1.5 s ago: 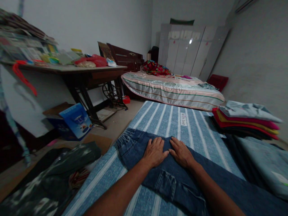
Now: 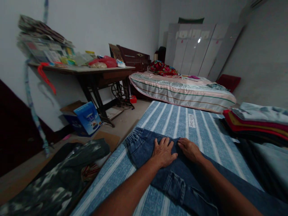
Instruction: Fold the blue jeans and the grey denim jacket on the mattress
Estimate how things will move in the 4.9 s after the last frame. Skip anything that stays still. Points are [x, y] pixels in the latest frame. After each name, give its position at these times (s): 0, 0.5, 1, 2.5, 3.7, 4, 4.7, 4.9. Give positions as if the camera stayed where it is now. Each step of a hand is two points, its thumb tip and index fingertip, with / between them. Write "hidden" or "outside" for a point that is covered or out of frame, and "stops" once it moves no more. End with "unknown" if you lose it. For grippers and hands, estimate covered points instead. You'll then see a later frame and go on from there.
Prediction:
left hand: [178, 154]/[174, 143] [178, 154]/[174, 144] [178, 155]/[174, 144] [180, 155]/[178, 146] [177, 154]/[175, 146] [173, 151]/[170, 142] [168, 145]/[161, 135] [167, 146]/[159, 136]
right hand: [178, 143]/[176, 143] [179, 141]/[175, 139] [180, 141]/[177, 141] [180, 140]/[178, 141] [175, 148]/[174, 143] [174, 149]/[173, 142] stops

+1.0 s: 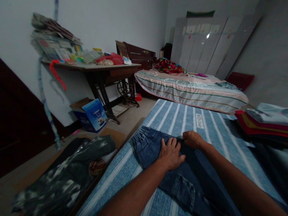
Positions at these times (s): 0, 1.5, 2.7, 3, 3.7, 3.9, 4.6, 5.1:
left hand: [186, 156]/[181, 144] [188, 156]/[186, 147] [185, 155]/[183, 146] [181, 151]/[178, 141] [175, 145]/[168, 134] [174, 145]/[166, 134] [174, 146]/[166, 134] [178, 148]/[170, 136]
right hand: [188, 141]/[184, 141] [188, 141]/[186, 141] [183, 149]/[181, 142] [181, 149]/[180, 142] stops

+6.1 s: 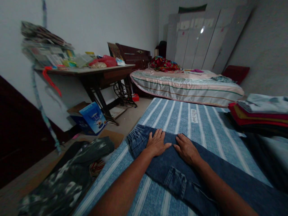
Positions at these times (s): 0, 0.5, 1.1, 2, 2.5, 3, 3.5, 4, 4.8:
dark blue jeans: [184, 171] [183, 171] [184, 169] [184, 169] [185, 170] [186, 171] [183, 171] [184, 170] [193, 173]
left hand: [171, 143]/[164, 133] [166, 140]/[158, 130] [165, 139]/[157, 129] [160, 140]/[153, 130] [176, 146]/[168, 134] unknown
right hand: [174, 145]/[175, 138] [174, 145]/[175, 137] [174, 144]/[174, 137] [174, 144]/[174, 137] [175, 145]/[175, 137] [175, 145]/[175, 138] [175, 144]/[174, 137] [174, 143]/[175, 136] [186, 150]/[187, 139]

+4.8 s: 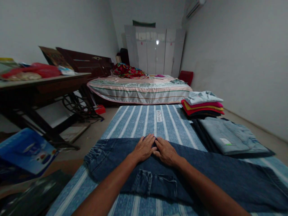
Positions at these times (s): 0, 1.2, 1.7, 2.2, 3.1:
dark blue jeans: [162, 171] [163, 162] [170, 163] [172, 163] [165, 163]
left hand: [156, 148]/[156, 138] [157, 145]/[155, 136] [169, 146]/[165, 135] [169, 145]/[165, 135] [190, 153]/[183, 139]
right hand: [153, 153]/[154, 142] [173, 152]/[178, 142] [187, 158]/[193, 147] [202, 165]/[208, 155] [230, 177]/[240, 167]

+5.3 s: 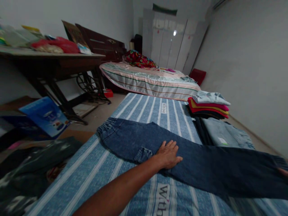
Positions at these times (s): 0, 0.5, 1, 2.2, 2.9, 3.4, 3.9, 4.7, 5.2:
dark blue jeans: [173, 151] [174, 151] [143, 138] [141, 143] [141, 143] [141, 144] [141, 142] [142, 143] [142, 145]

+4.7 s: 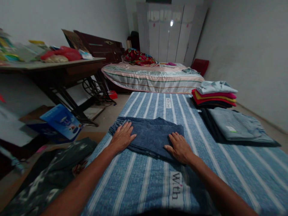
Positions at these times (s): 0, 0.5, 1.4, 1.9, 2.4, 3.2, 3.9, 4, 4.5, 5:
left hand: [135, 135]/[134, 129] [135, 135]/[135, 128] [135, 135]/[134, 128] [135, 136]/[134, 129] [132, 135]/[132, 130] [120, 133]/[113, 132] [123, 131]/[119, 129] [124, 129]/[120, 127] [124, 128]/[121, 125] [129, 126]/[124, 121]
right hand: [164, 145]/[169, 135] [172, 139]/[171, 137] [182, 144]/[183, 140] [165, 155]/[166, 144] [132, 153]/[139, 138] [138, 144]/[140, 141] [135, 145]/[141, 128] [135, 144]/[142, 128] [135, 146]/[143, 124] [139, 143]/[144, 122]

